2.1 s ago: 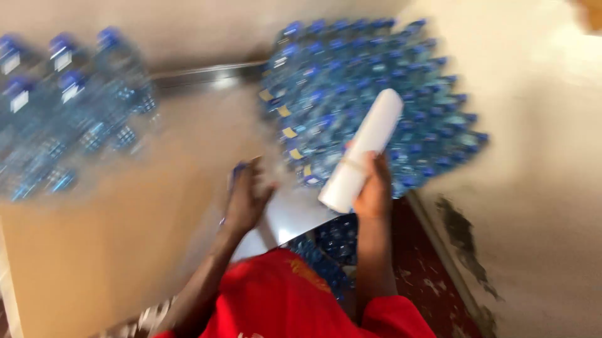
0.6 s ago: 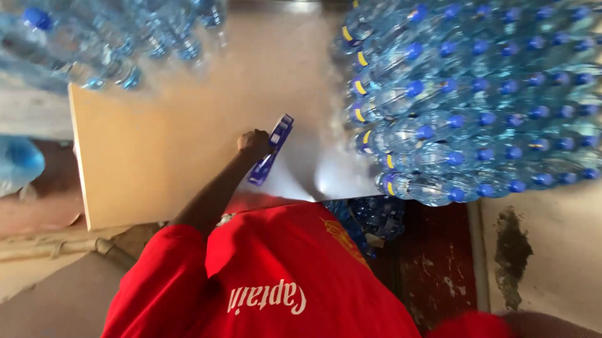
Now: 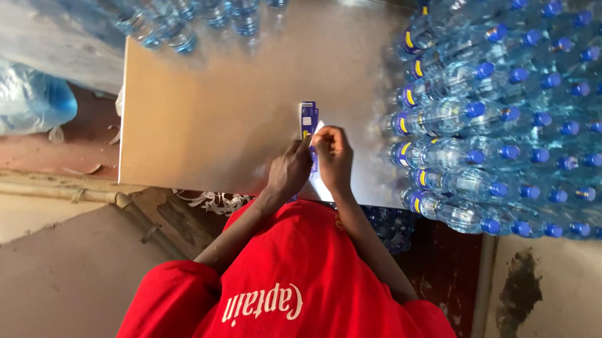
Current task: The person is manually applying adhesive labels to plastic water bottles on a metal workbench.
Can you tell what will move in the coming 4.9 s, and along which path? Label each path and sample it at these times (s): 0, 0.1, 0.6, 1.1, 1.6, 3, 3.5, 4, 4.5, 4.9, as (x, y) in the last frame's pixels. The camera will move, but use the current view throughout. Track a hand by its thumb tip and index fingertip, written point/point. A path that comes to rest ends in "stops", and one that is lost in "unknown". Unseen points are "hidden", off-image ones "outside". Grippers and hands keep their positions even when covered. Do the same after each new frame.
blue adhesive label: (318, 141) (316, 135) (291, 175) (275, 157) (256, 176) (221, 173) (75, 156) (268, 101) (274, 169) (248, 154)
left hand: (306, 157)/(308, 133) (305, 152)/(308, 127) (297, 152)/(300, 147) (262, 157)/(264, 157) (246, 166)/(249, 168) (167, 174)/(172, 172) (158, 188)/(147, 186) (202, 44)/(161, 33) unknown
right hand: (315, 135)/(320, 131) (313, 134)/(327, 129) (321, 152)/(324, 140) (276, 164)/(279, 169) (252, 177)/(260, 182) (266, 154)/(262, 155) (231, 183)/(228, 167) (312, 126)/(317, 125) (319, 148)/(321, 140) (287, 135)/(289, 136)

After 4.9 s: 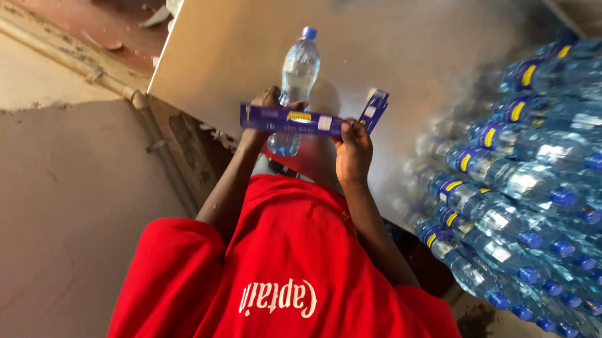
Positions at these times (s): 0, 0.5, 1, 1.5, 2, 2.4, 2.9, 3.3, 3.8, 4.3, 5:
small stack of blue labels: (371, 115) (371, 115) (371, 115) (371, 115) (371, 115) (371, 115) (371, 115) (371, 115) (371, 115) (371, 115) (370, 135)
blue adhesive label: (295, 120) (286, 129) (289, 128) (289, 130) (278, 129) (274, 131) (278, 140) (301, 160) (344, 189) hidden hidden
clear water bottle with blue cap: (296, 89) (300, 89) (305, 97) (304, 100) (289, 99) (283, 101) (294, 110) (332, 118) (381, 180) (438, 231) hidden
left hand: (301, 104)/(280, 100) (282, 117)/(278, 115) (285, 121)/(279, 119) (284, 121)/(280, 122) (268, 112)/(269, 120) (261, 126)/(266, 131) (270, 124)/(269, 125) (290, 143)/(282, 123) (341, 222)/(362, 164) (417, 232)/(444, 214) (331, 125)/(324, 106)
right hand: (346, 121)/(345, 121) (322, 129)/(320, 134) (325, 127)/(321, 130) (324, 128)/(320, 131) (303, 116)/(295, 119) (291, 125)/(293, 130) (289, 96)/(293, 94) (347, 123)/(319, 106) (364, 188)/(367, 176) (408, 233)/(415, 238) (361, 148)/(359, 154)

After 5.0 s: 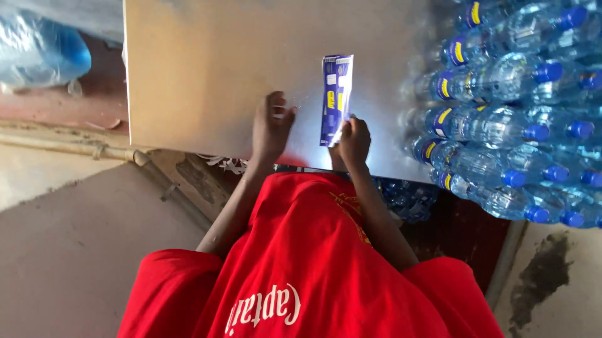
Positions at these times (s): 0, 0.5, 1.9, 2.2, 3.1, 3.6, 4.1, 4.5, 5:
blue adhesive label: (343, 99) (307, 116) (259, 130) (283, 136) (5, 189) (271, 26) (343, 86) (283, 94) (266, 129)
left hand: (297, 108)/(284, 94) (290, 94)/(294, 90) (192, 133)/(194, 138) (218, 167)/(196, 149) outside (303, 101)/(270, 61) outside (279, 84)/(255, 67) (258, 119)/(256, 117)
right hand: (344, 121)/(345, 127) (325, 154)/(317, 137) (295, 129)/(297, 136) (305, 128)/(307, 129) (268, 163)/(274, 166) (328, 83)/(338, 75) (408, 87)/(408, 83) (329, 89)/(331, 90) (301, 114)/(304, 123)

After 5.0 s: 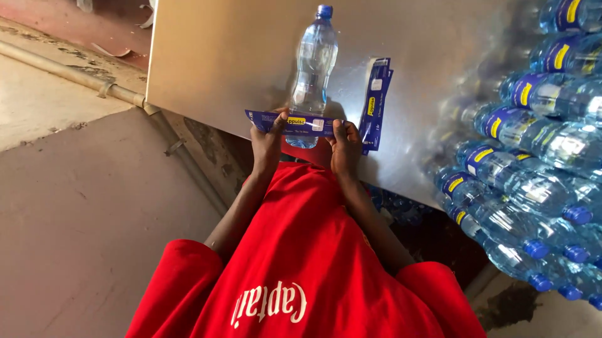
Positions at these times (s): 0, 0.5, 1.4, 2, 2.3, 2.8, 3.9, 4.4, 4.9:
small stack of blue labels: (375, 105) (375, 105) (375, 105) (375, 105) (375, 105) (375, 105) (375, 105) (370, 101) (400, 132)
blue adhesive label: (295, 124) (299, 121) (291, 120) (290, 121) (295, 123) (310, 146) hidden hidden hidden
clear water bottle with blue cap: (312, 79) (320, 79) (305, 83) (299, 93) (306, 104) (323, 137) (553, 61) (590, 42) (590, 42)
left hand: (290, 113)/(288, 109) (289, 110)/(284, 111) (277, 107)/(279, 112) (273, 117)/(280, 123) (283, 113)/(279, 119) (278, 133)/(280, 128) (499, 80)/(520, 30) (468, 39)/outside (359, 73)/(362, 67)
right hand: (336, 118)/(335, 126) (339, 116)/(334, 126) (316, 105)/(310, 102) (306, 151)/(306, 137) (301, 78)/(324, 76) (355, 96)/(320, 89) (401, 135)/(413, 124) (356, 117)/(369, 111) (400, 140)/(401, 129)

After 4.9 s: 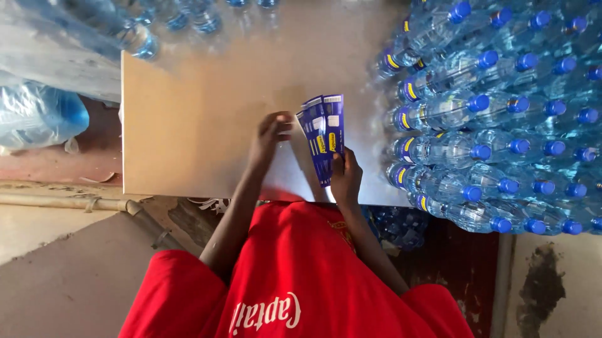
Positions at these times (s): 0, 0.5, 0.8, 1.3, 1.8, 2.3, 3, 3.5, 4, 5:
small stack of blue labels: (323, 141) (306, 144) stops
blue adhesive label: (334, 136) (313, 149) (276, 168) (241, 175) (278, 157) (242, 205) (42, 241) (229, 100) (286, 144) (240, 188)
clear water bottle with blue cap: hidden hidden hidden hidden hidden hidden hidden hidden (173, 61) (238, 157)
white backing paper strip: hidden hidden hidden hidden hidden (233, 216) (246, 197) (238, 214) hidden hidden
left hand: (283, 115)/(287, 112) (287, 127)/(298, 122) (262, 141)/(265, 137) (251, 176)/(240, 161) (188, 166)/(181, 174) (239, 193)/(240, 183) outside (258, 155)/(208, 118) (173, 45)/(126, 32) (228, 184)/(228, 188)
right hand: (335, 152)/(334, 145) (314, 170)/(311, 163) (290, 179)/(284, 168) (254, 170)/(258, 172) (328, 158)/(335, 151) (257, 188)/(259, 187) (270, 202)/(267, 189) (281, 137)/(289, 129) (332, 133)/(334, 126) (264, 167)/(267, 174)

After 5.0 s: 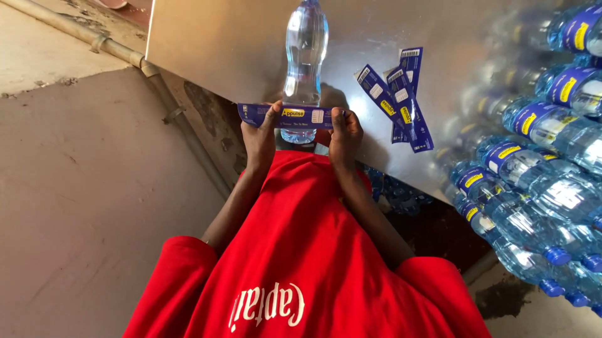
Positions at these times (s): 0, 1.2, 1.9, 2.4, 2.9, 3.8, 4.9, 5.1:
blue adhesive label: (293, 115) (280, 114) (278, 116) (295, 138) (420, 144) hidden hidden hidden
blue adhesive label: hidden hidden hidden hidden hidden (414, 98) (317, 139) (315, 124)
clear water bottle with blue cap: (304, 73) (283, 74) (288, 81) (336, 80) (471, 124) (571, 75) hidden hidden
left hand: (281, 106)/(278, 107) (264, 99)/(267, 103) (264, 107)/(263, 118) (316, 154)/(278, 103) (421, 169)/(462, 105) (418, 13)/outside (324, 124)/(318, 115) (265, 88)/(263, 98)
right hand: (332, 106)/(329, 112) (304, 99)/(301, 93) (273, 76)/(289, 64) (316, 88)/(332, 68) (431, 136)/(513, 129) (414, 117)/(417, 117) (340, 130)/(341, 132) (355, 127)/(359, 131)

